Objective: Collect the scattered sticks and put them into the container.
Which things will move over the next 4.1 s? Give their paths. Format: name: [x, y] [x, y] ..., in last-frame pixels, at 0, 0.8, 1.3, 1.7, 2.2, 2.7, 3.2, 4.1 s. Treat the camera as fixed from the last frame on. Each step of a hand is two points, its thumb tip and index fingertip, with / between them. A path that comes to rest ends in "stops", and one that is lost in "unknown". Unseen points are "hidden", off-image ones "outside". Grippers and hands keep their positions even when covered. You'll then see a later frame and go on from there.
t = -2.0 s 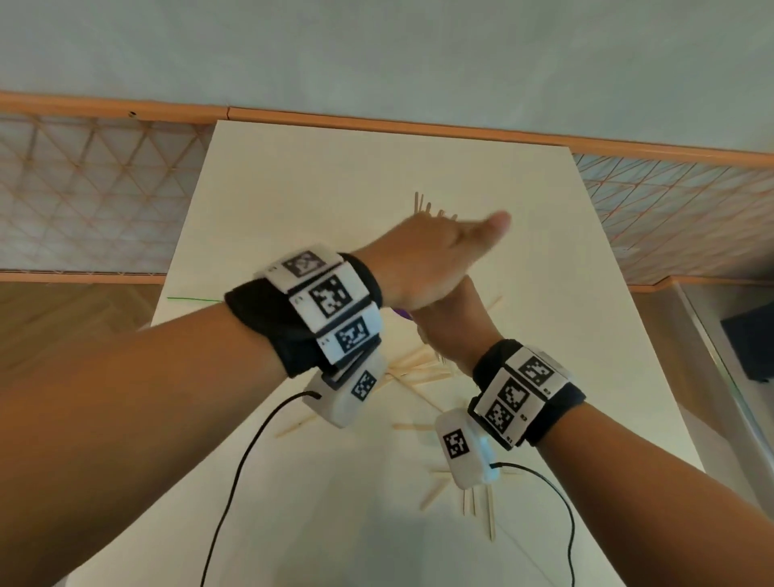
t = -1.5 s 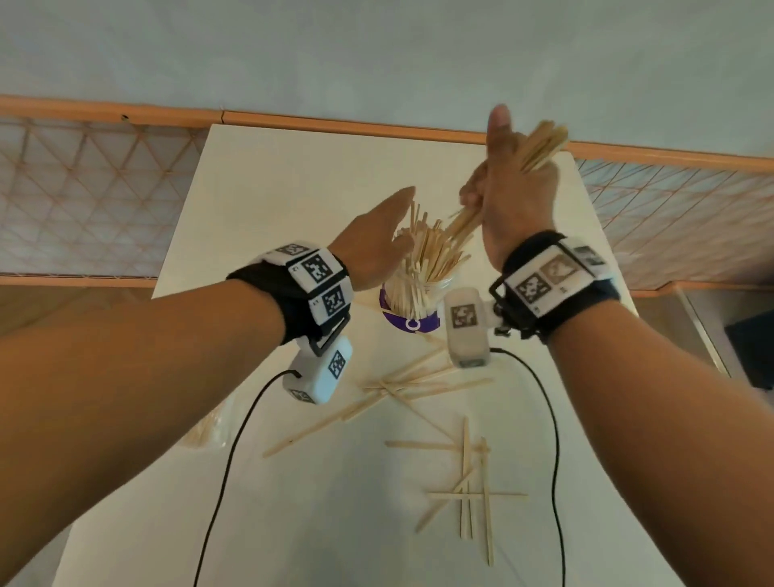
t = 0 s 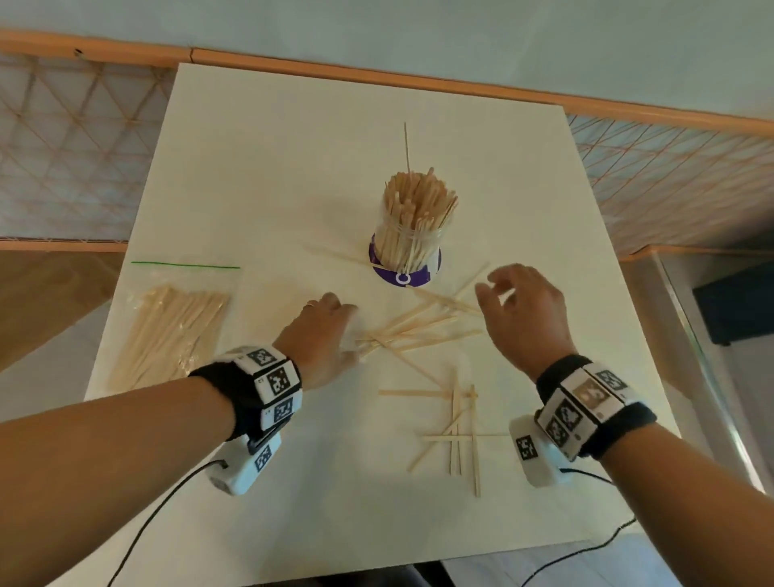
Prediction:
small bunch of loose wooden sticks: [429, 369] [429, 369] [380, 347] [382, 361] [383, 375] [383, 376] [385, 365] [387, 360]
left hand: [367, 356]/[358, 316] [326, 351]/[304, 304] [349, 281]/[350, 240] [397, 388]/[381, 347] [366, 368]/[376, 359] [358, 370]/[370, 360] [367, 358]/[387, 313] [382, 380]/[380, 327]
right hand: [477, 286]/[486, 283] [446, 314]/[473, 288] [391, 362]/[429, 296] [398, 378]/[399, 353] [409, 377]/[409, 369] [403, 370]/[402, 367] [376, 358]/[382, 334] [367, 332]/[382, 331]

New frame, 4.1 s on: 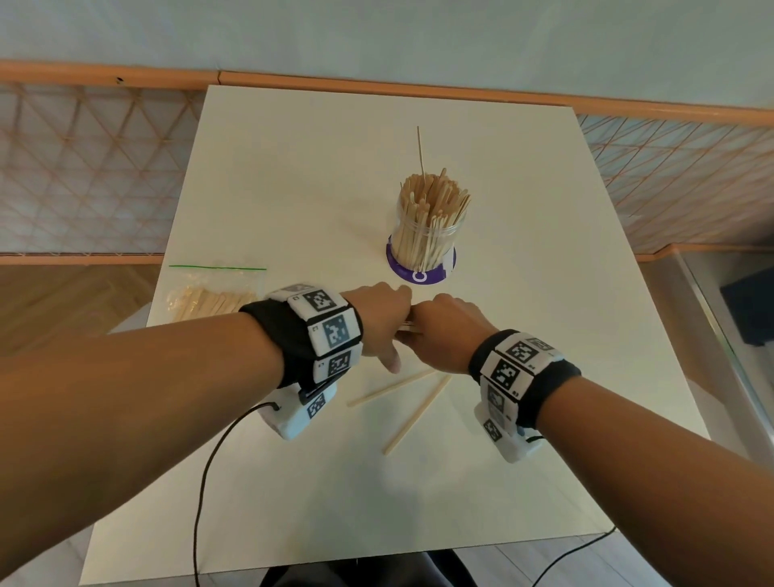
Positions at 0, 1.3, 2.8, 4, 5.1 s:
small bunch of loose wooden sticks: [408, 327] [491, 299] [434, 372] [433, 277] [470, 145]
left hand: [401, 368]/[398, 319] [372, 376]/[379, 373] [369, 387]/[376, 376] [439, 248]/[457, 245] [411, 181]/[417, 147]
right hand: [386, 324]/[400, 324] [470, 271]/[464, 313] [417, 387]/[415, 385] [411, 285]/[420, 292] [442, 108]/[438, 162]

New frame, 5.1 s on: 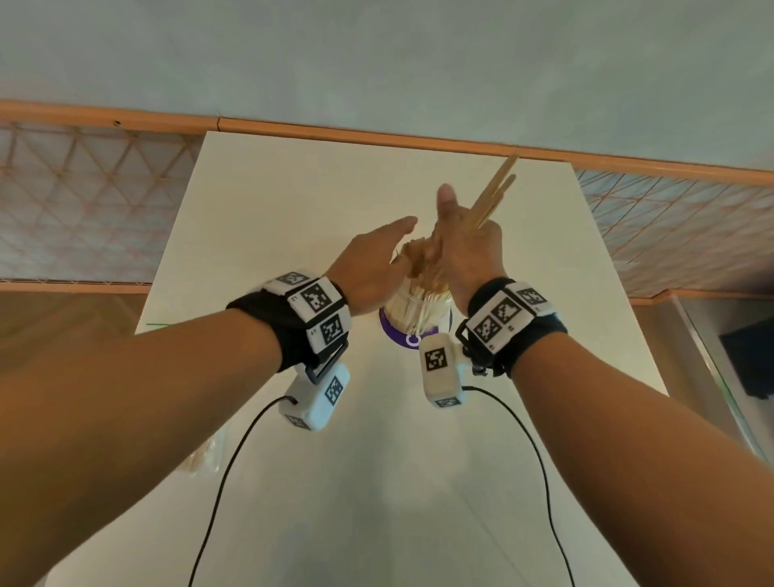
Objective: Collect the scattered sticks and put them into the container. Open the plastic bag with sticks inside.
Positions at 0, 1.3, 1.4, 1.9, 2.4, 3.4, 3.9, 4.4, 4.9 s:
clear zip bag with green seal: [203, 454] [203, 454] [138, 428] [150, 451] [231, 445] [255, 449] [245, 480] [245, 473] [258, 507]
batch of flat wooden sticks: [197, 458] [197, 458] [142, 434] [151, 464] [172, 467] [238, 476] [239, 490] [240, 505] [259, 534]
left hand: [406, 252]/[414, 215] [187, 371]/[142, 341] [197, 397]/[138, 356] [228, 402]/[199, 397] [280, 285]/[277, 306] [314, 341]/[322, 354] [311, 350]/[315, 370] [270, 353]/[269, 369] [270, 373]/[257, 387]
right hand: [441, 184]/[435, 236] [295, 319]/[292, 287] [268, 354]/[263, 322] [263, 360]/[277, 312] [307, 345]/[318, 351] [328, 365]/[319, 341] [335, 365]/[321, 379] [358, 360]/[355, 369] [363, 346]/[365, 343]

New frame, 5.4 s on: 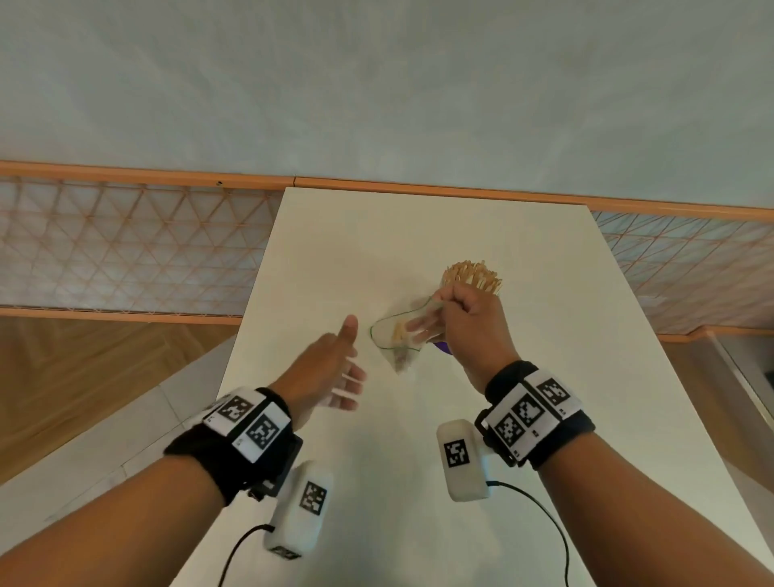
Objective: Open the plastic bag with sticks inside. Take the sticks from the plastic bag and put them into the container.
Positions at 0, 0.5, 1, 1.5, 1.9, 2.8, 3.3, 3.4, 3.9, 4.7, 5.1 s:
clear zip bag with green seal: [403, 335] [422, 297] [411, 314] [396, 326] [402, 333] [393, 326] [390, 346] [383, 354] [349, 382] [370, 398] [368, 393]
batch of flat wooden sticks: [402, 341] [389, 293] [399, 306] [393, 324] [397, 322] [397, 317] [402, 333] [413, 336] [431, 369] [393, 398] [385, 398]
left hand: [356, 318]/[362, 359] [393, 288]/[390, 289] [400, 302]/[395, 290] [376, 347]/[379, 320] [391, 356]/[387, 329] [394, 349]/[392, 347] [372, 364]/[371, 357] [350, 364]/[356, 351] [315, 415]/[322, 415] [346, 411]/[333, 405] [349, 406]/[341, 408]
right hand: [452, 315]/[428, 317] [474, 310]/[484, 305] [420, 317]/[409, 320] [426, 353]/[399, 328] [399, 375]/[392, 347] [388, 364]/[400, 334] [407, 353]/[410, 365] [418, 359]/[422, 372] [444, 390]/[444, 397] [418, 432]/[417, 423] [399, 440]/[405, 405]

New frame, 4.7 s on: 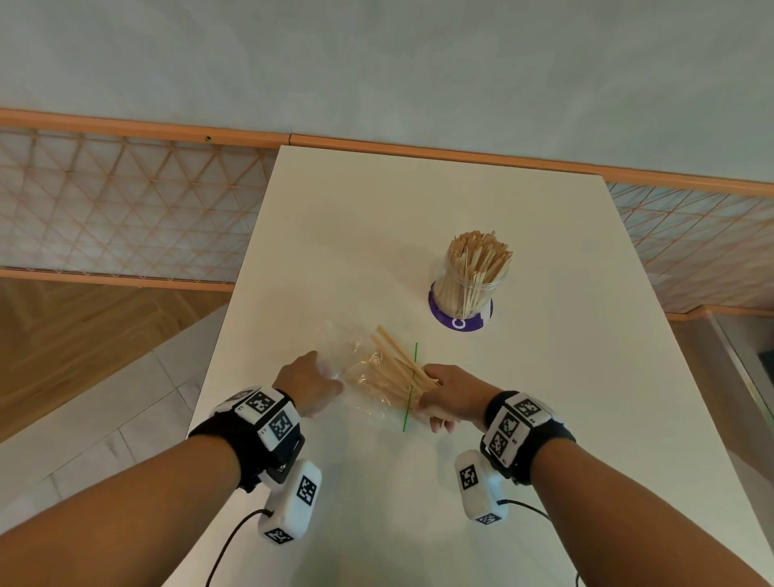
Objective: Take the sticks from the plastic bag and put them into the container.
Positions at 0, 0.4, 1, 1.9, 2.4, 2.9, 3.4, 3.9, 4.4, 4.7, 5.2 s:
batch of flat wooden sticks: [393, 373] [385, 372] [385, 383] [425, 381] [454, 355] [496, 284] [545, 257] [530, 221] [535, 207] [513, 230] [481, 254]
left hand: [344, 386]/[331, 379] [347, 380]/[339, 382] [361, 374]/[370, 309] [359, 387]/[376, 340] [428, 390]/[446, 304] [482, 312]/[455, 320] [524, 323]/[503, 289] [473, 274]/[479, 263] [475, 268]/[472, 259] [481, 266]/[472, 259] [472, 271]/[473, 260]
right hand: [418, 409]/[417, 399] [398, 416]/[405, 380] [400, 412]/[406, 389] [436, 397]/[448, 391] [460, 374]/[471, 375] [497, 286]/[490, 271] [569, 188]/[564, 231] [538, 142]/[526, 187] [550, 128]/[540, 173] [502, 166]/[512, 205] [491, 217]/[476, 211]

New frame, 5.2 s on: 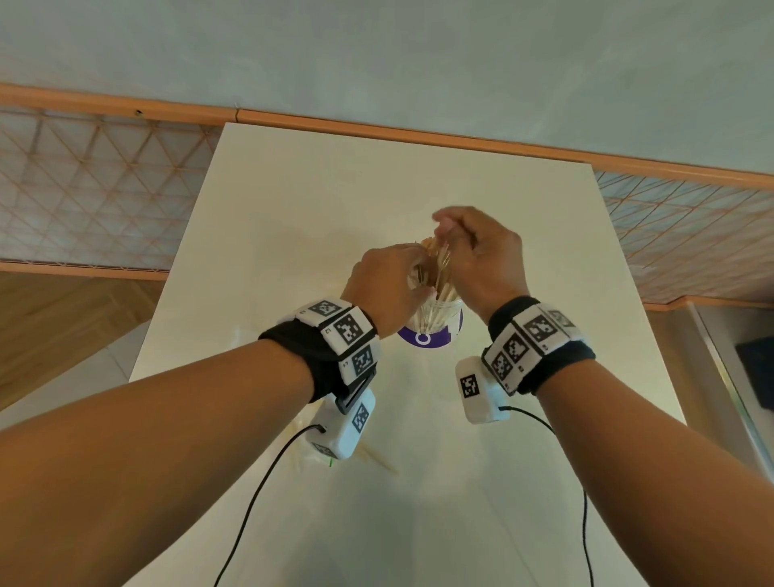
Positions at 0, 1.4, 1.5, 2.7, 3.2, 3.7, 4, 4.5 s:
clear zip bag with green seal: [307, 448] [307, 448] [307, 448] [229, 451] [297, 468] stops
pair of thin wooden sticks: [329, 332] [329, 332] [329, 332] [329, 332] [331, 324] [347, 333] [353, 350] [358, 358]
single wooden stick: [376, 458] [376, 458] [376, 458] [308, 419] [357, 415] [437, 384] [439, 365] [412, 363]
left hand: [432, 289]/[435, 274] [314, 326]/[317, 320] [337, 325]/[324, 310] [266, 409]/[261, 420] [337, 335]/[322, 326] [333, 348]/[326, 347] [321, 357]/[321, 351] [341, 362]/[332, 351]
right hand: [455, 223]/[437, 217] [354, 383]/[349, 378] [348, 428]/[345, 415] [331, 436]/[341, 438] [360, 418]/[375, 424] [464, 393]/[455, 408] [458, 377]/[460, 400] [424, 375]/[430, 402]

